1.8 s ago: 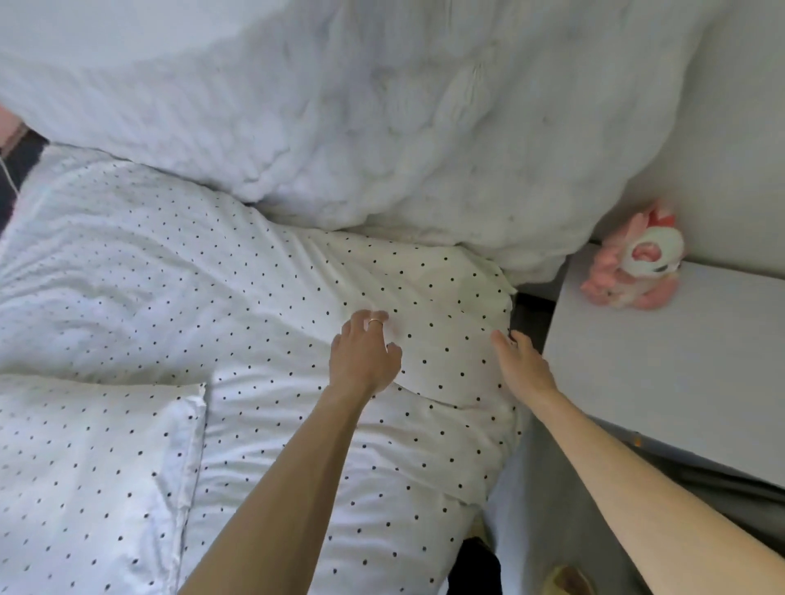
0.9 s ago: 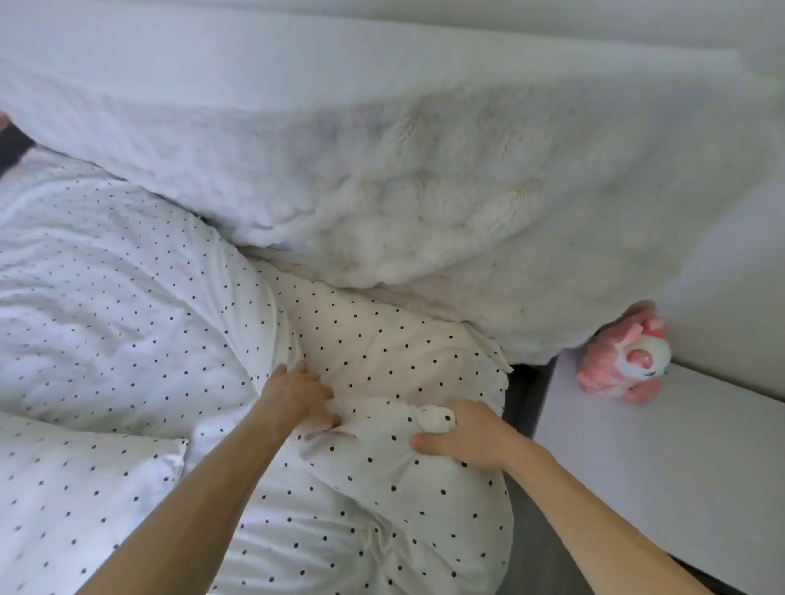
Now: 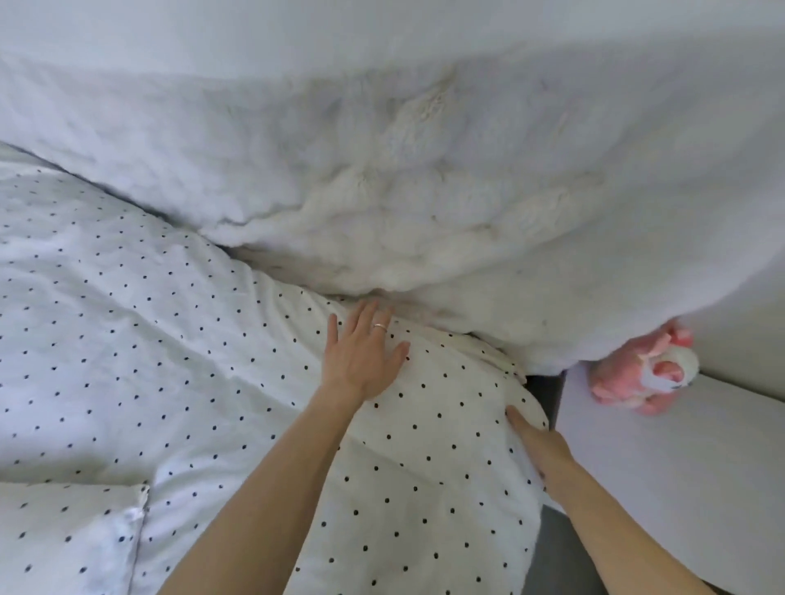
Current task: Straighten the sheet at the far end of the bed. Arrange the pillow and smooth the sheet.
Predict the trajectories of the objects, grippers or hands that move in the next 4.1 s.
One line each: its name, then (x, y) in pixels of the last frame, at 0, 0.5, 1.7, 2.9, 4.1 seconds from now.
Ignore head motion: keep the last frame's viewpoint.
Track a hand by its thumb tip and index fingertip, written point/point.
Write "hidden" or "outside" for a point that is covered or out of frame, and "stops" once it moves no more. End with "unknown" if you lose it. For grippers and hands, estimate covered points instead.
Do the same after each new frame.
white polka-dot duvet with lilac underside: (208, 393) (259, 326) outside outside outside
left hand: (404, 340)/(386, 305) (416, 252)/(404, 251) outside (318, 557)/(294, 509) outside
right hand: (510, 395)/(531, 422) (552, 304)/(571, 316) outside/(280, 586) (442, 435)/(460, 399) outside

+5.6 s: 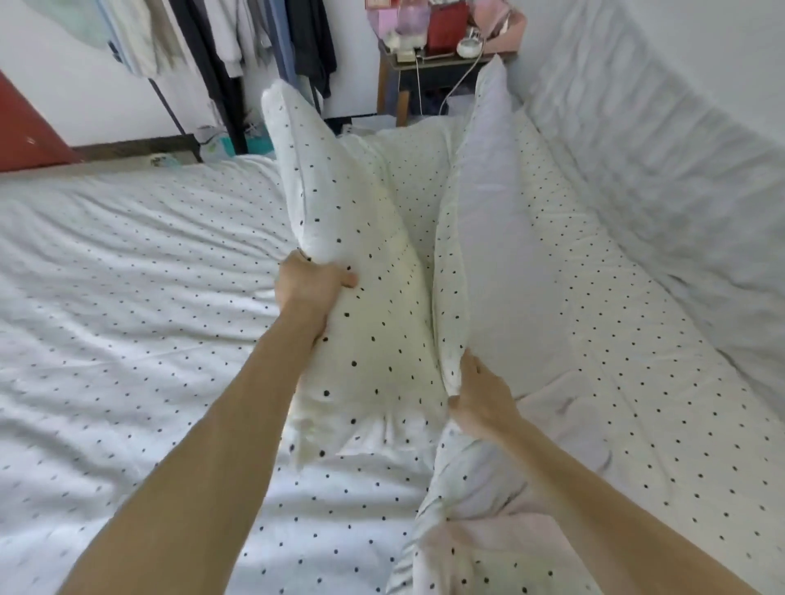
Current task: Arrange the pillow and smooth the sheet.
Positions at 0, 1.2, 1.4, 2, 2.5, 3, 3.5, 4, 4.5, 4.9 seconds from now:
white polka-dot duvet with lilac underside: (172, 331) (408, 287) stops
white polka-dot pillow: (362, 294) (683, 311) (639, 297) (567, 308) (511, 325) stops
left hand: (356, 280)/(329, 266) (646, 322)/(638, 325) (598, 313)/(590, 330) (556, 282)/(531, 299) (625, 253)/(604, 227) (618, 273)/(605, 254) (654, 367)/(633, 339) (623, 323)/(598, 301) (547, 224)/(530, 210) (510, 196)/(500, 200)
right hand: (454, 394)/(464, 352) outside (765, 256)/(777, 261) (668, 281)/(682, 264) (662, 239)/(662, 214) (644, 284)/(642, 257) (707, 347)/(710, 324) (651, 316)/(655, 288) (594, 219)/(594, 205) (581, 194)/(578, 189)

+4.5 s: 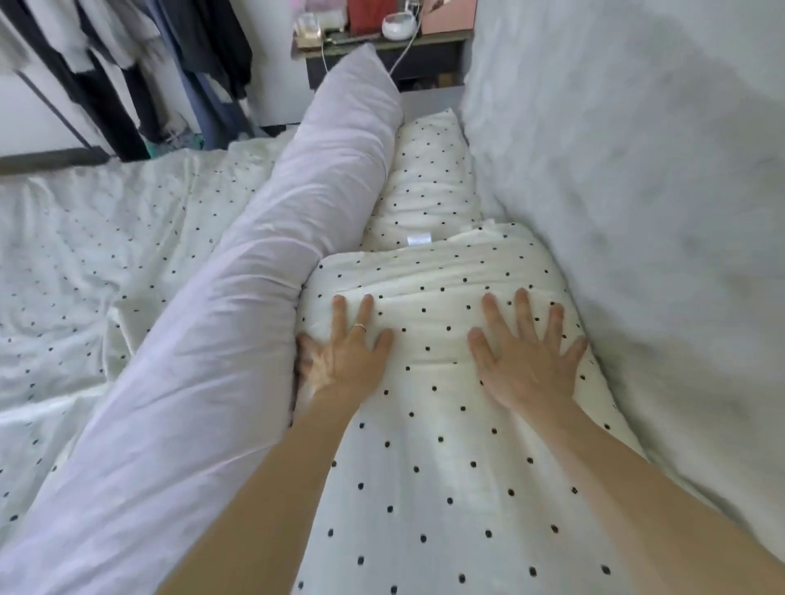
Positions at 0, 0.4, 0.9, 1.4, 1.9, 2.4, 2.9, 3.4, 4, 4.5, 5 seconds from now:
white polka-dot duvet with lilac underside: (135, 356) (135, 356) (135, 356) (135, 356) (135, 356) (135, 356) outside hidden hidden outside outside
left hand: (388, 329)/(365, 296) (351, 262)/(344, 265) (415, 287)/(400, 257) (423, 310)/(404, 279) outside outside unknown
right hand: (479, 329)/(493, 295) (484, 264)/(490, 249) (487, 252)/(484, 250) (446, 332)/(468, 296) outside outside unknown

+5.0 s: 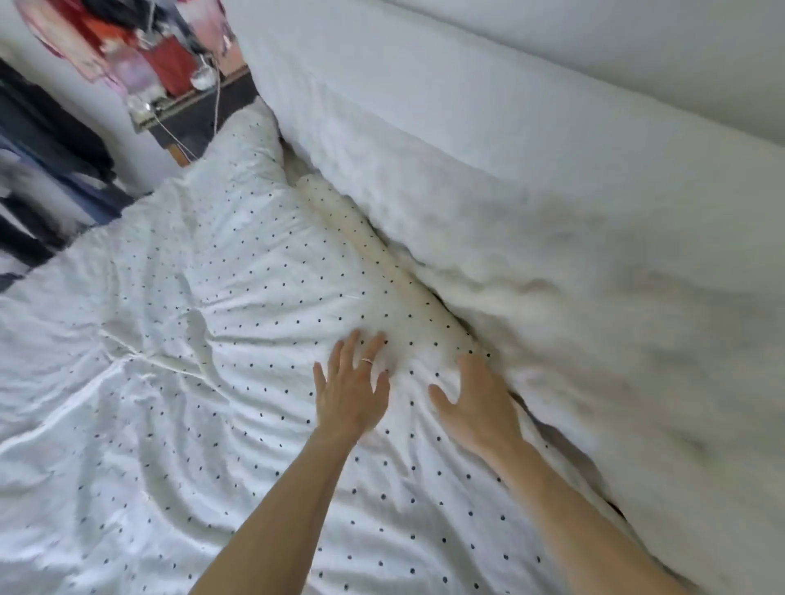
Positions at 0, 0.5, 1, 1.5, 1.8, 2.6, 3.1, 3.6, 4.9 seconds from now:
white polka-dot duvet with lilac underside: (208, 405) (110, 322) (154, 309) (235, 295) (288, 297) (333, 401) stops
left hand: (385, 368)/(377, 328) (268, 308)/(252, 286) (312, 299)/(301, 278) (389, 287)/(382, 256) (432, 286)/(430, 286) (541, 577)/(540, 515) outside/(576, 540) outside/(569, 525) outside/(566, 527)
right hand: (435, 383)/(457, 359) (312, 261)/(330, 243) (370, 270)/(388, 246) (428, 358)/(456, 322) (535, 413)/(567, 431) (622, 575)/outside outside outside outside

